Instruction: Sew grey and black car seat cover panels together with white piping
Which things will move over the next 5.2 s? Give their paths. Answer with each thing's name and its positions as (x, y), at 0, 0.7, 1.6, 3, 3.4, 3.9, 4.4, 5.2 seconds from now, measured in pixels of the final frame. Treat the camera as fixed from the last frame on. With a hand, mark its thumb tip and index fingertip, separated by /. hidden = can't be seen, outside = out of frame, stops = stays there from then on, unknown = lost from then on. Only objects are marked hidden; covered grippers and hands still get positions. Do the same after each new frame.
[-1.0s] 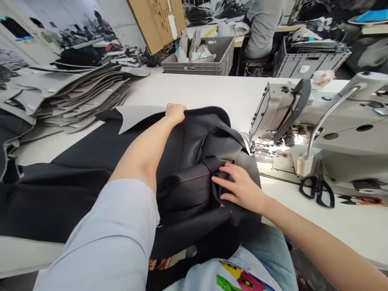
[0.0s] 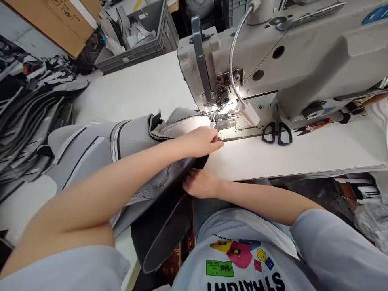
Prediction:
grey and black car seat cover: (136, 162) (149, 160) (155, 171) (152, 155) (138, 168) (138, 167) (137, 164) (136, 159)
left hand: (214, 146)/(211, 146) (199, 134)/(210, 126) (204, 144)/(211, 130) (215, 132)/(215, 130) (211, 171)/(218, 147) (203, 154)/(206, 142) (205, 153)/(213, 143) (209, 135)/(214, 127)

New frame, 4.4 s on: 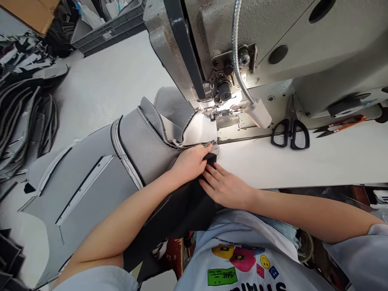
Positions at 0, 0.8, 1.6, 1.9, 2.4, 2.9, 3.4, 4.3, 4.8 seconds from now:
grey and black car seat cover: (118, 178) (117, 171) (112, 172) (111, 172) (112, 173) (114, 170) (114, 166) (118, 161) (88, 184)
left hand: (203, 158)/(212, 144) (207, 136)/(213, 125) (208, 136)/(216, 134) (208, 136)/(217, 131) (208, 135)/(215, 132) (208, 136)/(215, 128) (208, 131)/(214, 128) unknown
right hand: (208, 188)/(200, 179) (222, 147)/(213, 146) (223, 129)/(217, 120) (223, 130)/(216, 121) (223, 129)/(215, 123) (221, 130)/(215, 122) (224, 132)/(221, 132) (224, 133)/(221, 133) (221, 148)/(215, 148)

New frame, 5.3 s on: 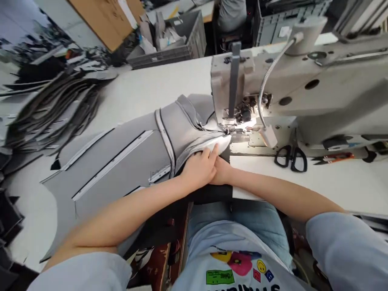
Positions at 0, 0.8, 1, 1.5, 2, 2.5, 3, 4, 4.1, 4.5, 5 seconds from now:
grey and black car seat cover: (136, 162) (156, 148) (158, 146) (159, 146) (157, 145) (158, 144) (159, 141) (163, 138) (164, 137) (169, 132) (165, 144)
left hand: (211, 164)/(215, 148) (215, 148)/(217, 149) (218, 152)/(223, 140) (222, 151)/(226, 139) (220, 150)/(227, 141) (212, 144)/(225, 139) (218, 144)/(226, 140) (219, 147)/(226, 138) (220, 147)/(227, 138) (214, 148)/(224, 144) (222, 151)/(229, 137)

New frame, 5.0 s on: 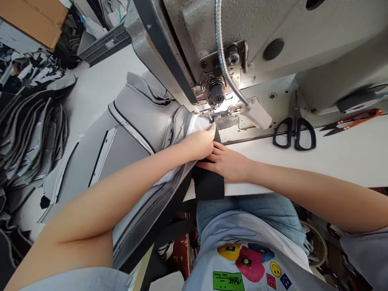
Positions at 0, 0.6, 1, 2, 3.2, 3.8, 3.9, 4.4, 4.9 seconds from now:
grey and black car seat cover: (130, 158) (130, 158) (127, 162) (126, 159) (128, 159) (124, 165) (125, 162) (123, 157) (123, 150)
left hand: (207, 144)/(213, 124) (206, 148)/(211, 128) (208, 151)/(210, 129) (204, 164)/(209, 142) (211, 154)/(212, 130) (214, 184)/(220, 156) (205, 199)/(214, 169) (194, 185)/(213, 166) (201, 169)/(215, 154)
right hand: (214, 172)/(197, 165) (197, 183)/(196, 180) (200, 198)/(196, 192) (197, 213)/(188, 209) (211, 192)/(206, 182) (213, 196)/(204, 189) (212, 197)/(203, 189) (216, 196)/(209, 190) (220, 189)/(207, 181)

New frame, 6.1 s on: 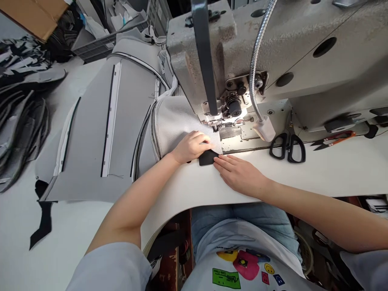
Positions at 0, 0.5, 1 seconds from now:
grey and black car seat cover: (127, 128) (122, 115) (98, 127)
left hand: (207, 144)/(213, 147) (208, 127)/(210, 128) (206, 125)/(208, 127)
right hand: (221, 172)/(213, 164) (216, 165)/(209, 156) (216, 166)/(206, 158)

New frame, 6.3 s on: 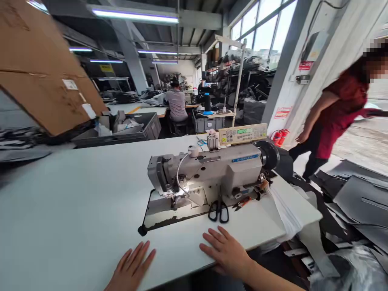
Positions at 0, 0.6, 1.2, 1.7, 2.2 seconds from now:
right hand: (212, 271)/(199, 245) (218, 256)/(202, 244) (208, 261)/(193, 246) outside outside

